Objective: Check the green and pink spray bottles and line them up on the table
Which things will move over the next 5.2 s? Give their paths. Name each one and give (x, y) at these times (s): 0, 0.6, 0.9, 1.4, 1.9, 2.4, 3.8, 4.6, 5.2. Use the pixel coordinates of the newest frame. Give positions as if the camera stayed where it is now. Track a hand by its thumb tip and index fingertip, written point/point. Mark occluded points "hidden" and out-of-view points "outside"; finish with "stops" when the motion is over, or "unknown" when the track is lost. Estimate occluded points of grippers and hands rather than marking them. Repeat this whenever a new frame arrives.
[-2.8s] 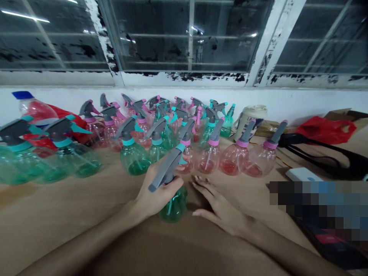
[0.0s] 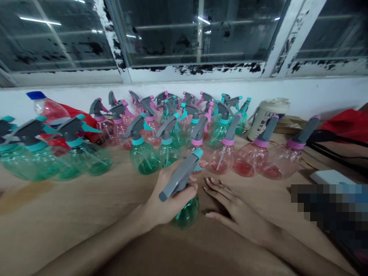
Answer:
left hand: (195, 183)/(200, 176) (194, 183)/(198, 174) (194, 182)/(199, 176) (197, 182)/(198, 180) (198, 180)/(199, 174) (194, 182)/(199, 179) (192, 184)/(197, 183) (200, 186)/(199, 170) (188, 209)/(183, 173)

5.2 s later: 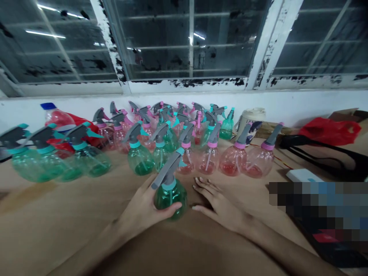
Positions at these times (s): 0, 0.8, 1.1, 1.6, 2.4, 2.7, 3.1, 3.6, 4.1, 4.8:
green spray bottle with grey trigger head: (170, 192) (107, 173) (115, 161) (114, 158) (113, 155) (115, 153) stops
green spray bottle with grey trigger head: (139, 152) (139, 152) (138, 156) (138, 160) (153, 192) (159, 195) (167, 208) (172, 197) stops
left hand: (176, 201)/(173, 171) (111, 177)/(100, 166) (117, 164)/(109, 153) (116, 163)/(108, 150) (112, 163)/(107, 148) (125, 183)/(122, 161) (180, 188)/(181, 173) (180, 180)/(184, 178) (179, 181)/(186, 178) (179, 185)/(187, 179)
right hand: (195, 209)/(194, 187) (135, 169)/(146, 150) (127, 162)/(146, 140) (126, 165)/(145, 150) (140, 203)/(161, 185) (143, 212)/(166, 186) (150, 236)/(168, 193) (199, 205)/(197, 186) (200, 208)/(198, 186) (201, 208)/(198, 186)

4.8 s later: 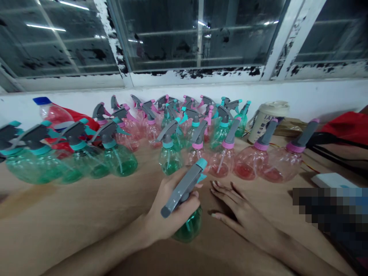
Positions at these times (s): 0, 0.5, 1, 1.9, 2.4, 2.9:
left hand: (193, 195)/(203, 188) (195, 193)/(204, 183) (196, 192)/(202, 188) (198, 192)/(209, 181) unknown
right hand: (215, 216)/(210, 190) (216, 217)/(211, 190) (216, 215)/(212, 189) (218, 215)/(218, 187) stops

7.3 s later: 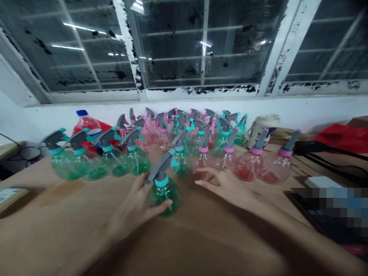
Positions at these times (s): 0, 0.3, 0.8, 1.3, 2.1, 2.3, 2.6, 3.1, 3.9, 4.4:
green spray bottle with grey trigger head: (164, 189) (150, 167) (158, 156) stops
green spray bottle with grey trigger head: (180, 154) (180, 154) (179, 157) (178, 169) (194, 205) (197, 198) (198, 195) stops
left hand: (166, 197)/(164, 179) (156, 173)/(148, 162) (163, 162)/(156, 148) (155, 175)/(151, 159) (204, 187)/(209, 176) (205, 182)/(210, 177) (205, 181)/(210, 179) (204, 180)/(210, 179) (203, 182)/(211, 173) (203, 180)/(211, 171)
right hand: (199, 182)/(198, 172) (179, 166)/(188, 150) (173, 160)/(185, 149) (170, 176)/(184, 164) (209, 212)/(206, 188) (220, 203)/(214, 190) (220, 203)/(214, 189) (221, 205)/(214, 189) stops

